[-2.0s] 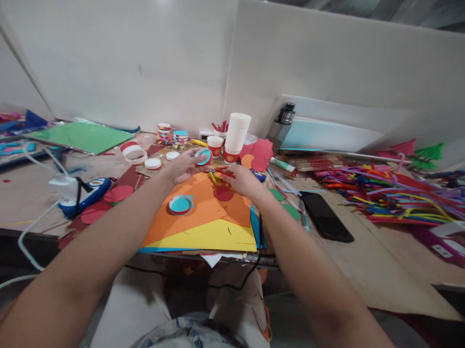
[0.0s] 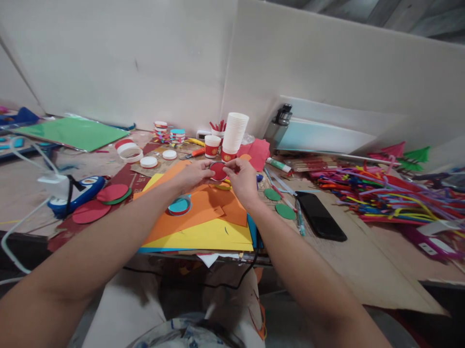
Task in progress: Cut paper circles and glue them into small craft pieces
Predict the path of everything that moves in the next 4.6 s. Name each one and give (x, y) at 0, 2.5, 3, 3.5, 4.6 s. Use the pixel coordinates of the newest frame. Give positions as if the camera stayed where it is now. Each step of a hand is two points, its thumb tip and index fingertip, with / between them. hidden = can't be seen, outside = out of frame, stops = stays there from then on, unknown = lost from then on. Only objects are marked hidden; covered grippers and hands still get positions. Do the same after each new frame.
shallow red paper cup piece with blue lining: (217, 176) (163, 134) (208, 155) (209, 157) (197, 153)
red paper circle: (219, 171) (162, 132) (209, 154) hidden hidden
white paper cup bottom: (149, 161) hidden (211, 151) (213, 155) (199, 148)
left hand: (219, 175)/(224, 168) (154, 125)/(161, 120) (206, 148)/(213, 143) (209, 150)/(215, 147) (199, 147)/(201, 138)

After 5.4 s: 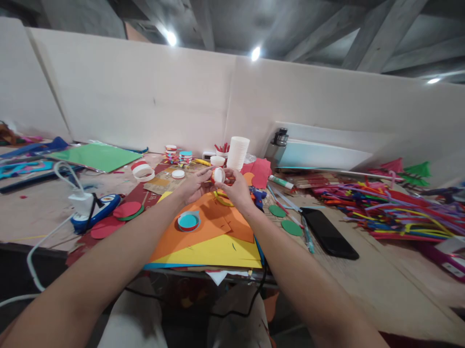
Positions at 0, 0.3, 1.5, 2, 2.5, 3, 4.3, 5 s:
shallow red paper cup piece with blue lining: (214, 177) (212, 177) (196, 171) (199, 169) (196, 167) (188, 168) (186, 159) (188, 161)
red paper circle: hidden hidden (197, 168) (199, 167) (196, 165) (189, 166) (185, 157) (187, 160)
white paper cup bottom: (219, 176) (217, 176) (202, 200) stops
scissors with yellow and red handles: (217, 193) (217, 193) (217, 193) (215, 188) (216, 188) (221, 173) (207, 186) (207, 185)
left hand: (213, 172)/(219, 168) (212, 170)/(216, 171) (187, 156)/(202, 161) (189, 151)/(207, 159) (190, 158)/(202, 156) (191, 161)/(193, 160) (192, 162)/(185, 157) (193, 165)/(198, 154)
right hand: (215, 183)/(221, 173) (213, 184)/(219, 171) (223, 191)/(225, 188) (220, 196)/(224, 185) (221, 192)/(223, 182) (219, 185)/(219, 171) (206, 198)/(200, 191) (205, 199)/(200, 192)

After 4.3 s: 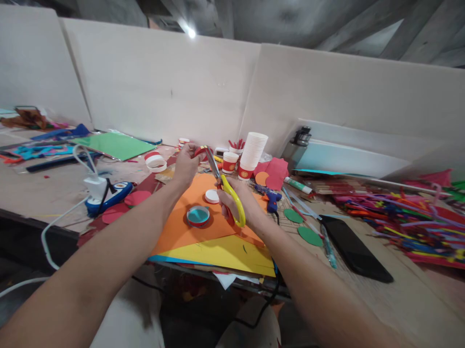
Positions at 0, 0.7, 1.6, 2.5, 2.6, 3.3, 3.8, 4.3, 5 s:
scissors with yellow and red handles: (221, 181) (220, 180) (220, 180) (219, 181) (221, 179) (224, 179) (224, 179) (225, 178) (232, 175)
left hand: (206, 155)/(199, 149) (207, 159)/(212, 147) (206, 158)/(213, 148) (203, 156)/(207, 145) (204, 155)/(205, 145) (207, 155)/(210, 147) (208, 156)/(211, 147) (208, 155)/(210, 147) (204, 155)/(202, 149)
right hand: (218, 194)/(213, 186) (217, 195)/(212, 187) (217, 193)/(213, 187) (214, 193)/(213, 185) (214, 188)/(214, 185) (219, 184)/(219, 188) (219, 185)/(217, 188) (219, 185)/(219, 189) (234, 183)/(232, 175)

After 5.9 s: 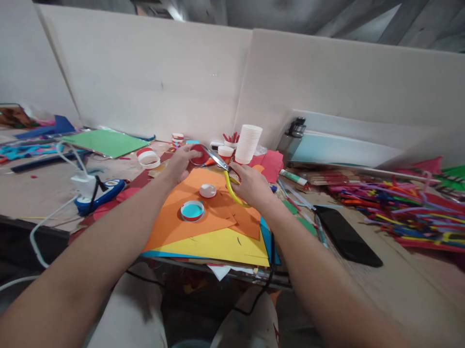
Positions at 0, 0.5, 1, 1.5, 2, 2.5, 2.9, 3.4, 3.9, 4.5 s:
shallow red paper cup piece with blue lining: (199, 156) (199, 155) (198, 156) (196, 159) (203, 159) (211, 156) (222, 166) (222, 168) (209, 153) (205, 149)
red paper circle: (198, 154) (199, 153) (198, 155) (196, 157) (203, 157) (211, 155) (222, 164) (222, 166) (209, 150) (205, 146)
scissors with yellow and red handles: (226, 170) (228, 168) (228, 169) (227, 171) (228, 174) (241, 164) (245, 162) (241, 160) (244, 161) (233, 166)
left hand: (204, 155)/(204, 150) (204, 154)/(204, 149) (204, 155)/(204, 151) (198, 157)/(201, 152) (208, 159)/(208, 152) (213, 155)/(208, 150) (226, 167)/(221, 158) (227, 172)/(228, 171) (210, 155)/(212, 150) (205, 152)/(206, 146)
right hand: (229, 178)/(228, 166) (233, 178)/(228, 166) (233, 178)/(228, 169) (232, 179)/(227, 170) (227, 183)/(229, 176) (225, 168)/(232, 161) (229, 165)/(239, 158) (227, 167)/(238, 154) (233, 162)/(233, 159) (222, 169)/(225, 170)

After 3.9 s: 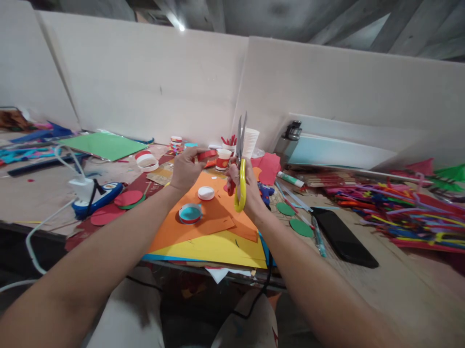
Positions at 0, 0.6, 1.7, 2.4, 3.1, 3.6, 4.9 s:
shallow red paper cup piece with blue lining: (207, 156) (203, 152) (197, 148) stops
red paper circle: (207, 153) (203, 149) (197, 146) stops
scissors with yellow and red handles: (241, 163) (231, 169) (219, 177) stops
left hand: (208, 158)/(210, 152) (203, 155)/(204, 149) (198, 153)/(203, 142) (199, 153)/(204, 144) (197, 151)/(200, 142) (200, 152)/(202, 143) (201, 152)/(203, 143)
right hand: (230, 164)/(230, 162) (220, 171)/(222, 173) (211, 183)/(214, 186) (210, 182)/(216, 190) (212, 185)/(214, 187) (214, 181)/(217, 188) (214, 182)/(218, 188)

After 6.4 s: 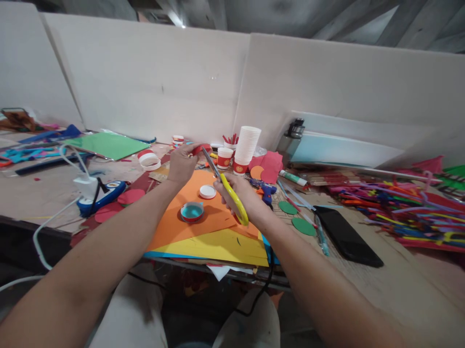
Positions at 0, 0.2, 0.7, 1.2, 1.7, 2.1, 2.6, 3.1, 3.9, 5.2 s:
scissors with yellow and red handles: (221, 178) (220, 176) (223, 174) (224, 174) (220, 176) (234, 169) stops
left hand: (201, 154)/(205, 144) (203, 153)/(205, 143) (205, 152)/(208, 144) (207, 153)/(209, 145) (204, 154)/(205, 145) (204, 156)/(204, 149) (200, 154)/(200, 148) (202, 155)/(202, 149) (204, 156)/(205, 151) (201, 157)/(198, 152)
right hand: (212, 185)/(216, 188) (215, 183)/(219, 190) (218, 178)/(219, 186) (217, 179)/(218, 186) (214, 181)/(217, 189) (237, 178)/(234, 169) (233, 179)/(232, 168) (234, 181)/(230, 172) (236, 180)/(232, 166) (236, 178)/(234, 172)

